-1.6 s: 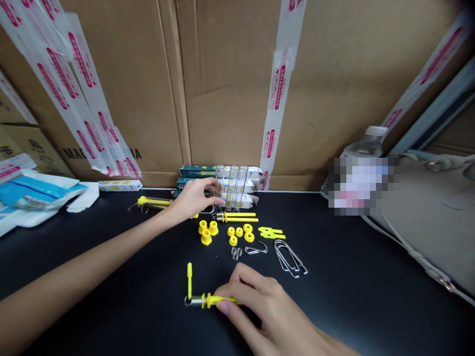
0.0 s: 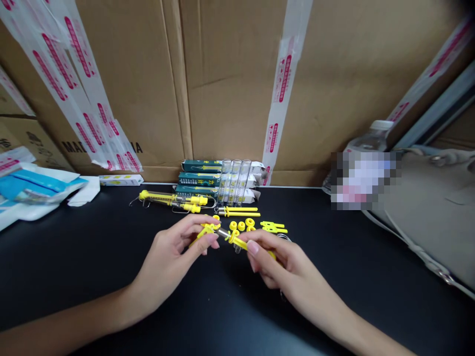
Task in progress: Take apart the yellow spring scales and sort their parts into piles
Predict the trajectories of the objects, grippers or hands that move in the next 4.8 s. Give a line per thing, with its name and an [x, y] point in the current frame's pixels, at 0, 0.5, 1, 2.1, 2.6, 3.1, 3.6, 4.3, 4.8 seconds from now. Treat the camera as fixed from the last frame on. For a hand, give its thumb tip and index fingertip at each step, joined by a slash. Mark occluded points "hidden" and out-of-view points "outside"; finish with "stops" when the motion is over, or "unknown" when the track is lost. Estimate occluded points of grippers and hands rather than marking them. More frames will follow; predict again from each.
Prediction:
yellow rod with metal spring: [246, 245] [222, 233] [220, 237] [225, 241] [223, 253] [230, 268] [230, 269] [233, 272] [235, 269]
flat yellow slotted piece: [207, 230] [187, 214] [186, 259] hidden [166, 261] [165, 263] [158, 270] [163, 262] [161, 265]
small metal hook: hidden [260, 271] [257, 235] [234, 249] [235, 260] [236, 273] [232, 277] [238, 275] [238, 272]
round yellow end cap: [271, 256] [241, 246] [241, 235] hidden [222, 254] hidden hidden [229, 275] [231, 272]
left hand: [217, 234]/[219, 225] [199, 215]/[192, 217] [200, 233]/[202, 224] [220, 249]/[234, 241] [244, 281]/[228, 251] [245, 290]/[224, 273] [249, 298]/[225, 268] [254, 306]/[231, 274] [254, 303]/[231, 275]
right hand: [246, 241]/[232, 245] [250, 259]/[233, 227] [248, 239]/[240, 228] [233, 257]/[234, 275] [228, 260]/[228, 270] [231, 258]/[232, 264] [230, 250]/[236, 269] [234, 247]/[240, 268] [234, 243]/[239, 265]

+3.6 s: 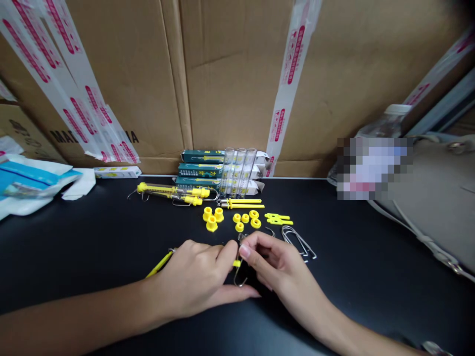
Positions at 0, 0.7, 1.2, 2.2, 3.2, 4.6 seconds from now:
left hand: [256, 292]/[230, 262] [262, 302]/[237, 268] [263, 299]/[236, 269] [254, 285]/[232, 270] [246, 285]/[229, 273] [240, 259]/[231, 266]

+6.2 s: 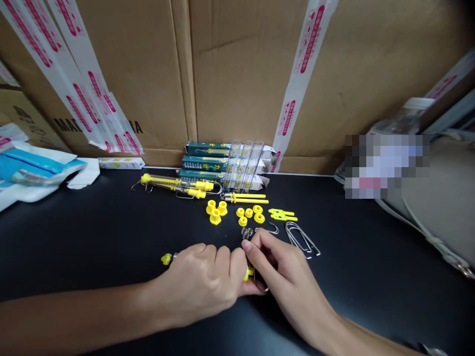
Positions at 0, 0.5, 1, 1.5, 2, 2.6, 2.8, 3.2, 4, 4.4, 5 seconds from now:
yellow rod with metal spring: [249, 272] [248, 264] [243, 264] [244, 245] [235, 246] [233, 241] [234, 245] [233, 246] [243, 253] stops
flat yellow slotted piece: [167, 259] [164, 252] [164, 250] [165, 251] [165, 251] [163, 251] [164, 251] stops
small metal hook: [259, 281] [267, 251] [274, 224] [281, 226] [269, 230] [263, 230] [264, 230] [266, 229] [271, 229] stops
round yellow end cap: [246, 274] [243, 265] [240, 264] [241, 245] [244, 243] [243, 238] [246, 243] [259, 230] [272, 205] [273, 207] [279, 209]
left hand: [261, 284]/[229, 271] [257, 270]/[234, 265] [252, 271]/[231, 267] [243, 250]/[237, 256] [243, 251]/[244, 251] [241, 246]/[240, 242] [243, 251]/[241, 246] [242, 254]/[244, 241] [242, 258]/[245, 261] stops
right hand: [243, 241]/[257, 268] [254, 241]/[256, 262] [281, 209]/[281, 221] [274, 210]/[272, 212] [267, 220]/[260, 225] [260, 226]/[249, 223] [244, 252]/[239, 233] [255, 236]/[257, 227] [274, 208]/[269, 200] [275, 210]/[270, 204] [282, 212]/[278, 207]

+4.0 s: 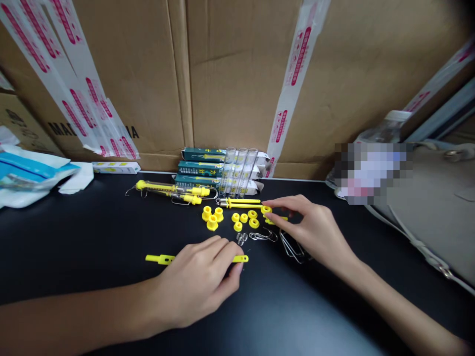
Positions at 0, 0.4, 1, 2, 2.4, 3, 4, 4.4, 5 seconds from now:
yellow rod with metal spring: [237, 259] [237, 259] [238, 260] [251, 255] [215, 264] [237, 276] [228, 236] [229, 257] [229, 247]
flat yellow slotted piece: [161, 259] [160, 260] [161, 260] [168, 258] [262, 326] [212, 244] [283, 229] [261, 250] [247, 264]
left hand: [236, 264]/[239, 268] [237, 265]/[241, 268] [237, 265]/[239, 268] [232, 265]/[254, 250] [262, 342]/[282, 337] [229, 247]/[216, 247] [228, 237]/[236, 225] [239, 257]/[247, 240] [231, 248]/[232, 259]
right hand: [268, 214]/[263, 206] [269, 215]/[265, 209] [276, 217]/[272, 213] [251, 244]/[242, 236] [238, 251]/[212, 246] [221, 269]/[233, 252] [265, 229]/[262, 220] [256, 252]/[249, 246] [243, 272]/[245, 256]

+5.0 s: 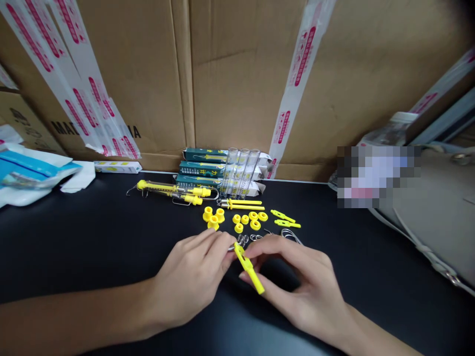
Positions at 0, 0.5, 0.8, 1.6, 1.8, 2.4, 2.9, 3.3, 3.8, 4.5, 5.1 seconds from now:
yellow rod with metal spring: [230, 249] [227, 254] [225, 254] [246, 272] [240, 258] [232, 249] [231, 247] [230, 246] [232, 241] [231, 245] [230, 249]
flat yellow slotted piece: [249, 267] [248, 251] [246, 246] [267, 260] [263, 251] [252, 245] [256, 249] [246, 247] [247, 247] [248, 253] [241, 247]
left hand: [232, 250]/[233, 261] [233, 253]/[235, 260] [232, 250]/[232, 261] [246, 273]/[234, 284] [239, 263]/[231, 280] [232, 255]/[230, 268] [232, 252]/[230, 262] [230, 251]/[229, 260] [230, 247]/[224, 269] [235, 249]/[222, 276] [232, 240]/[210, 273]
right hand: [244, 275]/[246, 259] [248, 259]/[243, 250] [250, 252]/[241, 247] [272, 233]/[266, 230] [272, 225]/[259, 220] [260, 236]/[246, 235] [250, 256]/[249, 256] [249, 261]/[249, 270] [252, 243]/[256, 272] [256, 264]/[256, 281] [256, 252]/[247, 263]

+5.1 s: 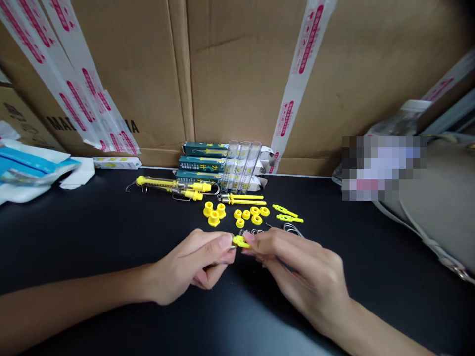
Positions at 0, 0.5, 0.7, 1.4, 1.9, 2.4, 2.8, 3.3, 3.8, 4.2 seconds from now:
yellow rod with metal spring: [231, 244] [206, 258] [207, 256] [208, 255] [230, 235] [233, 239] [236, 242] [238, 245] [228, 254] [217, 264]
flat yellow slotted piece: [242, 242] [239, 240] [245, 231] [246, 238] [246, 242] [244, 243] [249, 247] [255, 249] stops
left hand: [233, 235]/[210, 269] [233, 229]/[212, 262] [232, 226]/[215, 256] [235, 231]/[219, 256] [237, 240]/[226, 266] [238, 239]/[226, 269] [241, 246]/[228, 271] [240, 249]/[229, 273] [243, 235]/[220, 271] [244, 235]/[224, 265]
right hand: [257, 248]/[248, 258] [266, 251]/[242, 248] [255, 239]/[248, 244] [259, 242]/[240, 239] [252, 258]/[238, 230] [265, 260]/[246, 244] [259, 257]/[249, 243] [265, 252]/[255, 257] [268, 254]/[249, 252] [265, 252]/[253, 251]

